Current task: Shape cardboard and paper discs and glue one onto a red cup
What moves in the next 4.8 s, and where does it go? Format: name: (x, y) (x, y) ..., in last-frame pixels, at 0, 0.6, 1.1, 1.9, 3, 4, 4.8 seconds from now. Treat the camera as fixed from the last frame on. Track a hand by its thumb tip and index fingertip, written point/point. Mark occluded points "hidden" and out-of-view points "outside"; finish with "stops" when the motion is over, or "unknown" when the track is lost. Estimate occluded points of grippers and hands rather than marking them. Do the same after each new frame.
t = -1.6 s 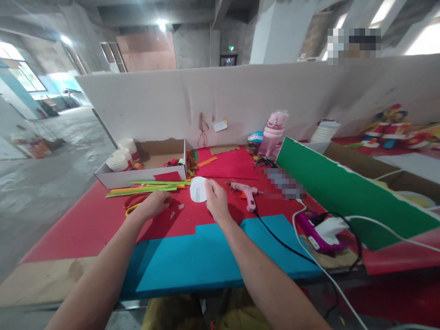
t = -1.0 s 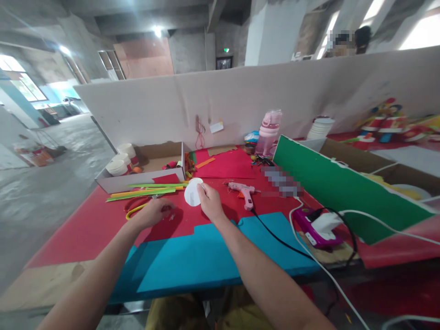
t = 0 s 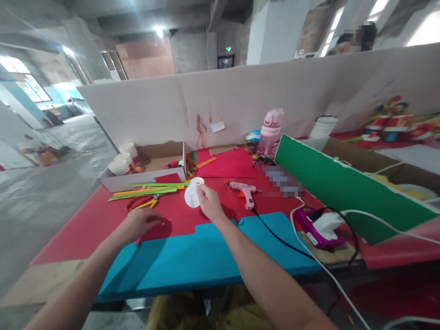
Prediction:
white cardboard disc: (193, 194) (191, 198) (189, 200) (203, 184) (185, 213) stops
red paper cup: (197, 185) (197, 185) (197, 185) (197, 185) (196, 186) (190, 192) (191, 193)
left hand: (157, 217)/(159, 218) (167, 217)/(168, 222) unknown
right hand: (197, 185)/(200, 196) (195, 188)/(196, 198) (191, 191)/(191, 199) (212, 176)/(208, 187) (192, 191)/(201, 174) (192, 199)/(190, 188) (192, 199)/(191, 187)

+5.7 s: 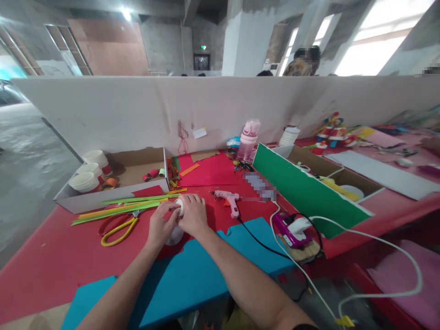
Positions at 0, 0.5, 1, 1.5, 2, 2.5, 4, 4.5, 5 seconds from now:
red paper cup: (179, 210) (179, 211) (180, 209) (178, 214) (178, 213) (177, 212) (187, 203) (192, 200) (193, 200)
right hand: (179, 213)/(179, 202) (178, 214)/(178, 202) (183, 213)/(179, 198) (181, 217)/(176, 206) (177, 215)/(174, 201) (174, 214)/(174, 202) (186, 206)/(187, 192) (191, 194)/(194, 188) (201, 187)/(194, 188)

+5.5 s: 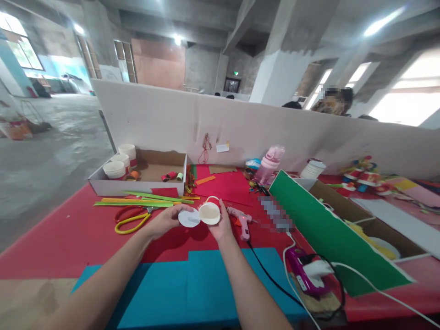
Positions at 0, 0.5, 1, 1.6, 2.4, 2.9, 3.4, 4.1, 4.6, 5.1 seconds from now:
white cardboard disc: (189, 218) (193, 217) (190, 200) (198, 208) (195, 211) (189, 206) (191, 212) (188, 214) (190, 217) (192, 216)
red paper cup: (210, 211) (201, 214) (200, 208) (201, 210) (197, 213) (189, 209) (192, 214) (188, 215) hidden hidden
left hand: (186, 224)/(193, 213) (191, 220)/(185, 217) (183, 208)/(188, 202) (191, 218)/(198, 213) (187, 209)/(189, 196) (186, 208)/(186, 193) (187, 212)/(190, 199) (186, 210)/(192, 202) (191, 217)/(195, 204) (193, 227)/(195, 203)
right hand: (219, 199)/(212, 201) (209, 201)/(202, 204) (210, 200)/(204, 200) (208, 202)/(205, 197) (195, 212)/(198, 200) (193, 214)/(197, 196) (194, 212)/(193, 198) (196, 211)/(191, 200) (200, 208)/(193, 202) (202, 206)/(196, 201)

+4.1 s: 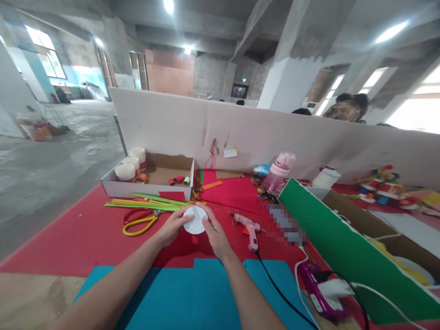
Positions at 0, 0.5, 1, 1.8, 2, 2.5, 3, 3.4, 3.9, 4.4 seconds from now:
white cardboard disc: (195, 219) (198, 223) (200, 222) (199, 222) (199, 222) (190, 231) (198, 213) (200, 220) stops
left hand: (193, 216)/(198, 208) (197, 223)/(202, 209) (200, 233)/(202, 208) (200, 230)/(202, 210) (198, 223)/(201, 210) (191, 229)/(198, 204) (195, 215)/(198, 203) (198, 220)/(202, 208) stops
right hand: (203, 217)/(198, 205) (208, 214)/(200, 207) (210, 212)/(203, 206) (206, 214)/(200, 209) (205, 215)/(199, 210) (195, 225)/(191, 216) (205, 213)/(206, 201) (210, 212)/(203, 205) stops

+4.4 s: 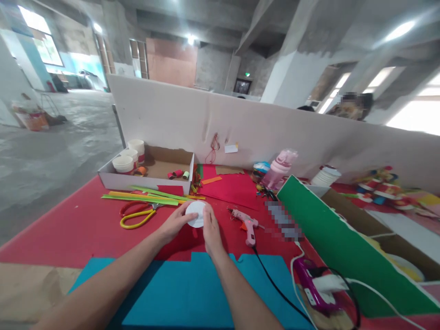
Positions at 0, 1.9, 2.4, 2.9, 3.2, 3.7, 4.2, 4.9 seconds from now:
white cardboard disc: (197, 214) (160, 210) (161, 210) (161, 210) (162, 210) (163, 209) stops
pink hot glue gun: (247, 223) (202, 204) stops
left hand: (197, 213)/(199, 202) (159, 206)/(171, 209) (159, 207)/(173, 210) (160, 207)/(176, 209) (160, 207)/(174, 209) (161, 207)/(175, 208) (162, 207)/(176, 208) (164, 206)/(174, 206)
right hand: (205, 208)/(201, 200) (206, 216)/(208, 222) (206, 216)/(207, 222) (204, 215)/(204, 226) (205, 215)/(205, 225) (206, 217)/(204, 227) stops

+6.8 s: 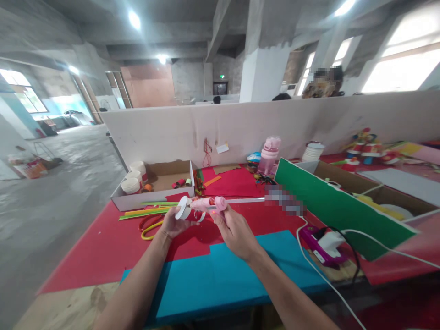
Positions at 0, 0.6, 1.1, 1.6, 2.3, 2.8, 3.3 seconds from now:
white cardboard disc: (181, 208) (185, 206) (187, 206) (188, 206) stops

